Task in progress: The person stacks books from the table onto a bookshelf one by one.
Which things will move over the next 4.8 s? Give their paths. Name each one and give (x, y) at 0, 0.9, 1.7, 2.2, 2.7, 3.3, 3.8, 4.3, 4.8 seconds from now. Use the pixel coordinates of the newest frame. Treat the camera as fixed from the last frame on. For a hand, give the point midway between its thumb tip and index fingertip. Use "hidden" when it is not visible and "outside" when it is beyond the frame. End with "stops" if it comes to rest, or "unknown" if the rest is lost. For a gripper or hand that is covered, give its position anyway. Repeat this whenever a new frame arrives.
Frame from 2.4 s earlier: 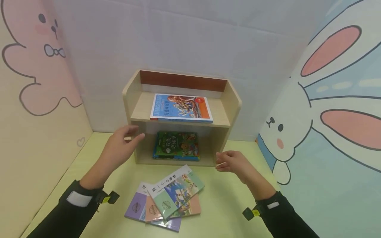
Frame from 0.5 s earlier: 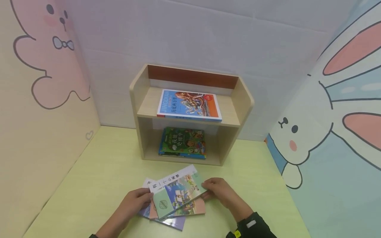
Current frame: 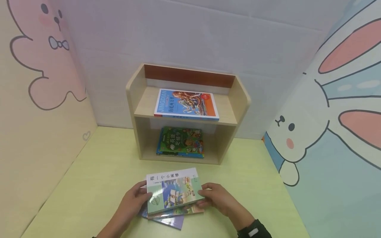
green and white book: (174, 190) (176, 174) (180, 144) (181, 135) (182, 138) stops
left hand: (150, 188) (152, 169) (157, 141) (160, 130) (164, 135) (164, 137) (162, 137) (151, 166) (144, 193)
right hand: (198, 191) (199, 173) (201, 145) (202, 134) (200, 134) (199, 138) (200, 139) (202, 169) (203, 188)

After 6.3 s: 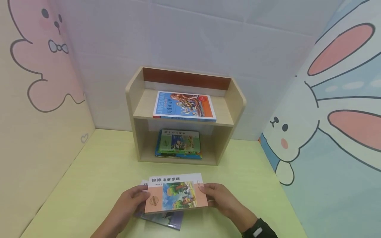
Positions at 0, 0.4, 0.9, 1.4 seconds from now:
peach and white book: (176, 192) (176, 178) (178, 158) (181, 142)
left hand: (149, 190) (148, 174) (149, 153) (150, 136)
right hand: (198, 189) (200, 175) (206, 160) (210, 144)

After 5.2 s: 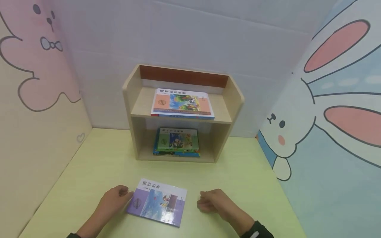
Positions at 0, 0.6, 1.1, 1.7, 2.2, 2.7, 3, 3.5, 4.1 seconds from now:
purple and white book: (157, 202) (167, 201) (172, 197) (174, 191) (175, 183) (176, 170) (177, 161) (179, 143) (182, 118)
left hand: (129, 192) (143, 199) (148, 196) (148, 191) (148, 183) (145, 169) (144, 159) (145, 143) (150, 116)
right hand: (200, 196) (191, 200) (196, 196) (199, 189) (201, 181) (205, 167) (207, 158) (212, 140) (211, 117)

